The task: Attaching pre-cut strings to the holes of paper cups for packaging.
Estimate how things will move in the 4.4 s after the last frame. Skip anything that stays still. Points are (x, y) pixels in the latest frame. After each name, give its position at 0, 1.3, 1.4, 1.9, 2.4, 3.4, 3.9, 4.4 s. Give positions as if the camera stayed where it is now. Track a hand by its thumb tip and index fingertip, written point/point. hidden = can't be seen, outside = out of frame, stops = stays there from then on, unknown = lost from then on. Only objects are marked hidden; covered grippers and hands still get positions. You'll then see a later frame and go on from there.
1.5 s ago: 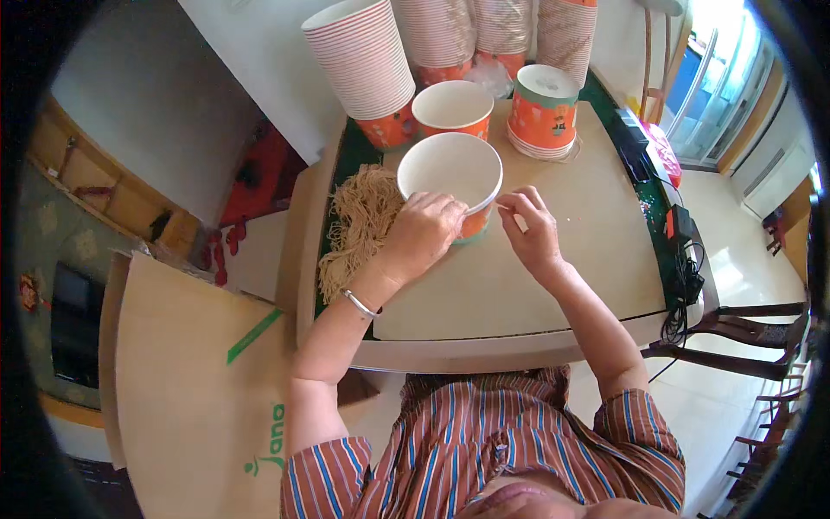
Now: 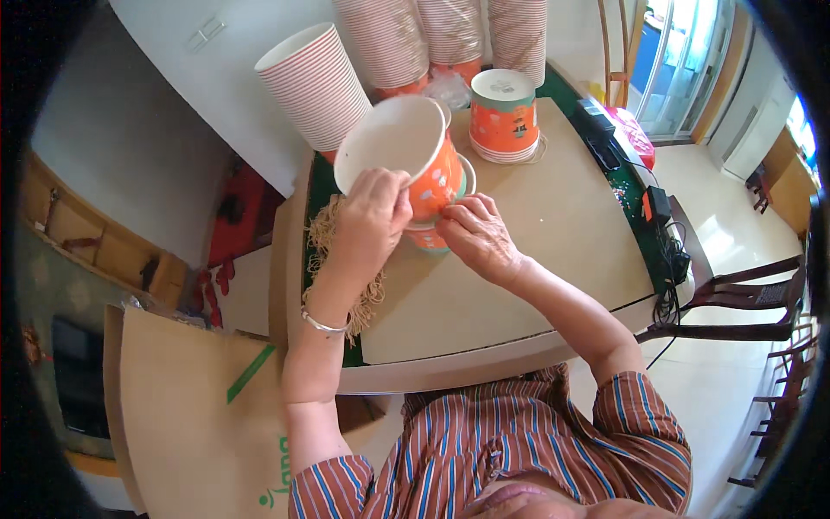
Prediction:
orange paper cup: (403, 158) (421, 261) (422, 259) (434, 257) (460, 254) (475, 237) stops
short stack of orange paper cups: (433, 223) (430, 170) (434, 164) stops
left hand: (404, 194)/(405, 180) (391, 298)/(393, 287) (397, 293)/(398, 281) (423, 291)/(426, 279) (440, 289)/(443, 279) (355, 292)/(353, 286) (379, 288)/(382, 281) (406, 355)/(416, 337)
right hand: (452, 240)/(441, 226) (468, 199)/(464, 191) (482, 207)/(478, 201) (498, 248)/(490, 244) (519, 260)/(513, 232) (548, 263)/(534, 248) (464, 349)/(447, 344) (450, 342)/(443, 334)

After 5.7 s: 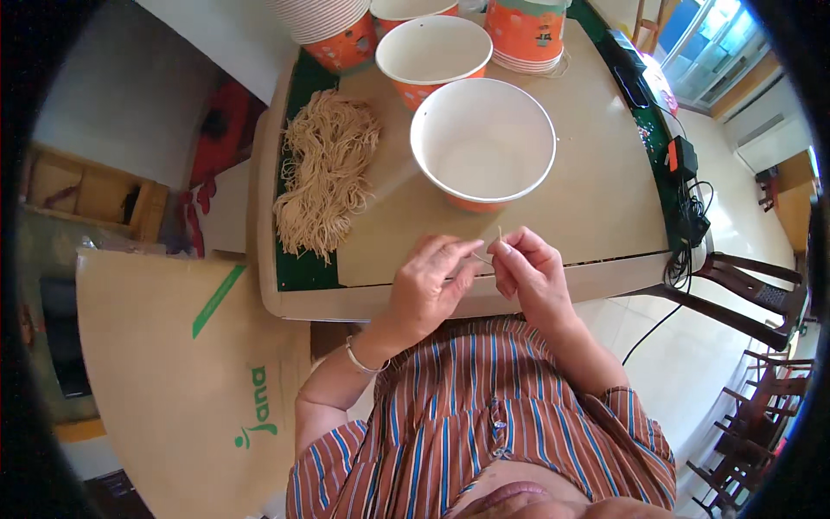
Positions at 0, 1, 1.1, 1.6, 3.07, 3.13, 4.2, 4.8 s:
beige string: (486, 256) (492, 243) (494, 236) (503, 223) (506, 194) (506, 194) (490, 202) (484, 207)
left hand: (473, 267)/(479, 244) (481, 240)/(482, 218) (475, 219)/(483, 193) (483, 197)/(485, 191) (475, 193)/(471, 188) (474, 193)/(471, 189) (467, 155)/(473, 134) (448, 132)/(452, 122)
right hand: (504, 242)/(496, 253) (504, 249)/(511, 251) (514, 238)/(520, 243) (521, 212)/(527, 215) (511, 200)/(518, 199) (511, 200)/(517, 198) (496, 209)/(505, 217) (492, 213)/(498, 219)

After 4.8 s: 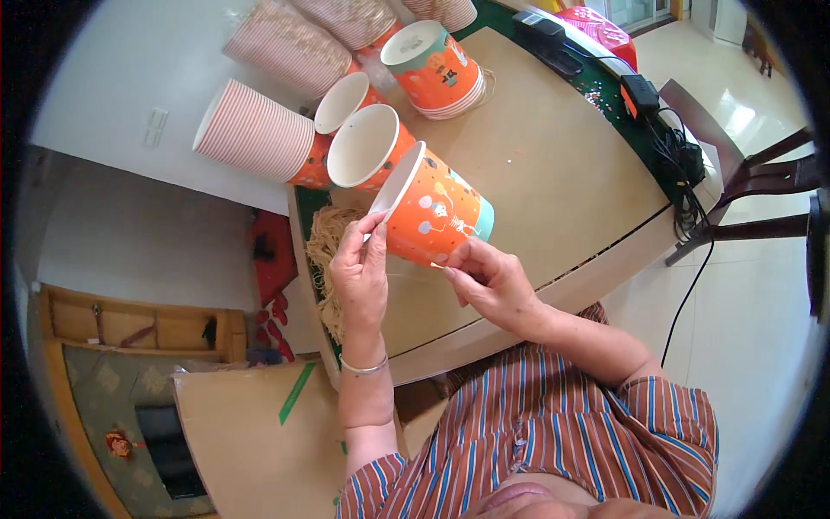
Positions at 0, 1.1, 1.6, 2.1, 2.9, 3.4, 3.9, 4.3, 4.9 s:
beige string: (440, 269) (427, 274) (457, 271) (461, 278) (467, 272) (470, 230) (464, 227) (461, 225) (457, 225)
left hand: (383, 226)/(386, 214) (385, 244)/(390, 240) (404, 263)/(408, 256) (457, 261)/(447, 276) (454, 272)/(456, 276) (450, 240)/(443, 227) (448, 237)/(441, 231) (436, 227)/(439, 212) (450, 225)/(457, 219)
right hand: (447, 271)/(457, 273) (454, 273)/(459, 275) (470, 253)/(477, 256) (465, 280)/(473, 275) (476, 276)/(479, 271) (473, 232)/(478, 233) (468, 230)/(473, 231) (464, 230)/(469, 230) (461, 228)/(466, 228)

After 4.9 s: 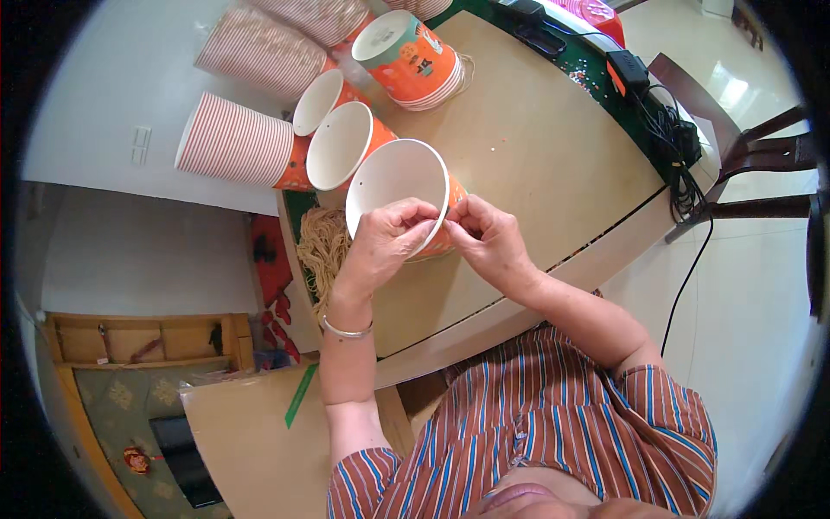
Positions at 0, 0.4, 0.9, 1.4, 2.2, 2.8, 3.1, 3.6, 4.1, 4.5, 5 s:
orange paper cup: (405, 196) (398, 212) (394, 220) (386, 231) (373, 242) (373, 242) (373, 242) (373, 242) (396, 214) (409, 230) (408, 233)
beige string: (441, 222) (439, 226) (424, 218) (439, 273) (462, 291) (458, 287) (431, 216) (451, 218) (460, 218) (454, 216) (437, 214)
left hand: (433, 223)/(440, 216) (430, 225)/(432, 222) (403, 216)/(403, 217) (400, 196)/(404, 198) (413, 210)/(414, 205) (444, 235)/(448, 218) (443, 228)/(447, 220) (456, 234)/(457, 227) (447, 219)/(448, 214) (413, 194)/(417, 191) (387, 197)/(394, 195)
right hand: (445, 224)/(450, 224) (445, 226)/(448, 225) (450, 240)/(456, 224) (452, 263)/(454, 266) (434, 232)/(434, 231) (435, 221)/(434, 224) (428, 223)/(424, 222) (437, 210)/(430, 190) (459, 198)/(464, 191) (462, 205)/(473, 200) (459, 218)/(460, 200)

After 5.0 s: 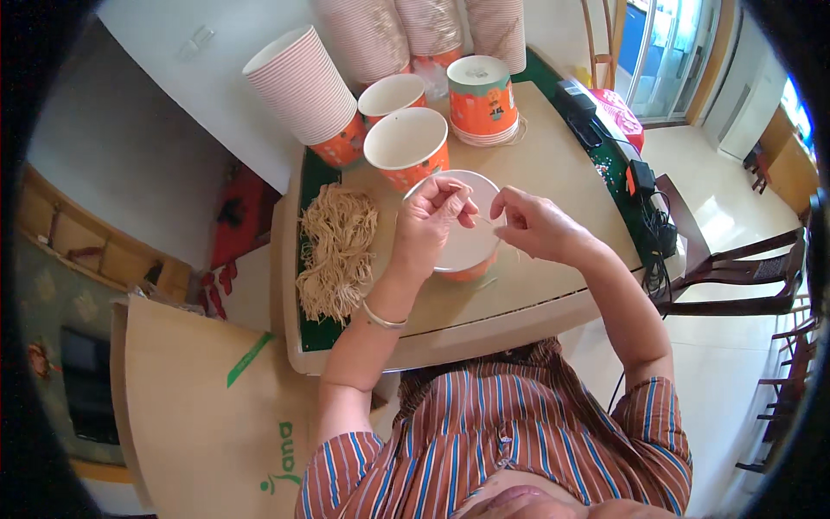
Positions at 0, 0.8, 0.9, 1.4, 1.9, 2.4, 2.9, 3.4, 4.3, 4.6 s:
orange paper cup: (454, 224) (454, 224) (454, 224) (454, 224) (462, 219) (458, 221) (445, 223) (457, 221) (474, 221) (474, 221)
beige string: (488, 221) (514, 207) (511, 205) (515, 197) (526, 226) (522, 256) (505, 273) (498, 276) (511, 273) (514, 272)
left hand: (461, 189)/(465, 191) (507, 204)/(510, 203) (506, 203)/(510, 204) (507, 202)/(515, 200) (505, 227)/(505, 220) (517, 247)/(512, 233) (504, 240)/(504, 236) (493, 241)/(488, 237) (519, 237)/(521, 233) (521, 238)/(520, 234)
right hand: (500, 231)/(502, 220) (526, 225)/(506, 217) (533, 228)/(508, 218) (531, 223)/(529, 214) (527, 213)/(527, 224) (528, 222)/(520, 226) (518, 223)/(505, 221) (514, 230)/(509, 235) (539, 234)/(541, 228) (539, 234)/(541, 228)

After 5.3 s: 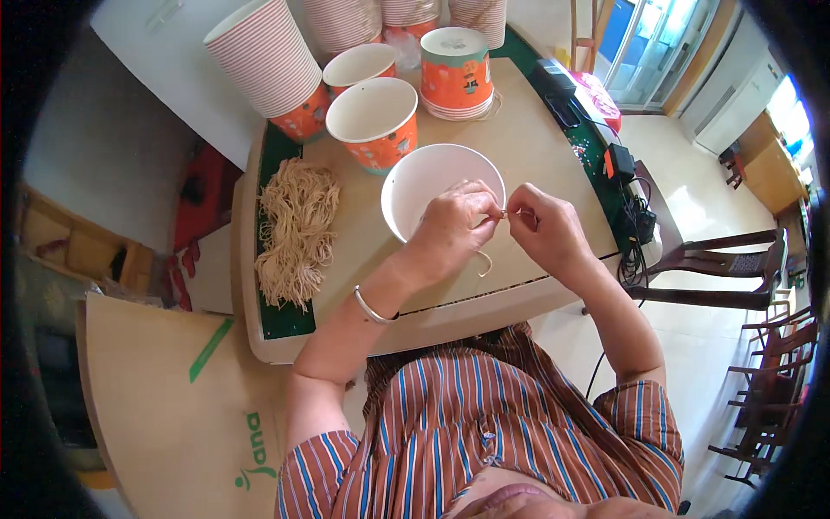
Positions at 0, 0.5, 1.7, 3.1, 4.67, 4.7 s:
beige string: (488, 256) (488, 257) (495, 221) (490, 253) stops
left hand: (492, 221)/(494, 215) (491, 221)/(492, 216) (473, 196)/(470, 193) (492, 216)/(495, 213) (490, 213)/(489, 218) (490, 213)/(489, 218)
right hand: (516, 214)/(516, 206) (503, 215)/(504, 210) (503, 218)/(503, 222) (506, 213)/(504, 217) stops

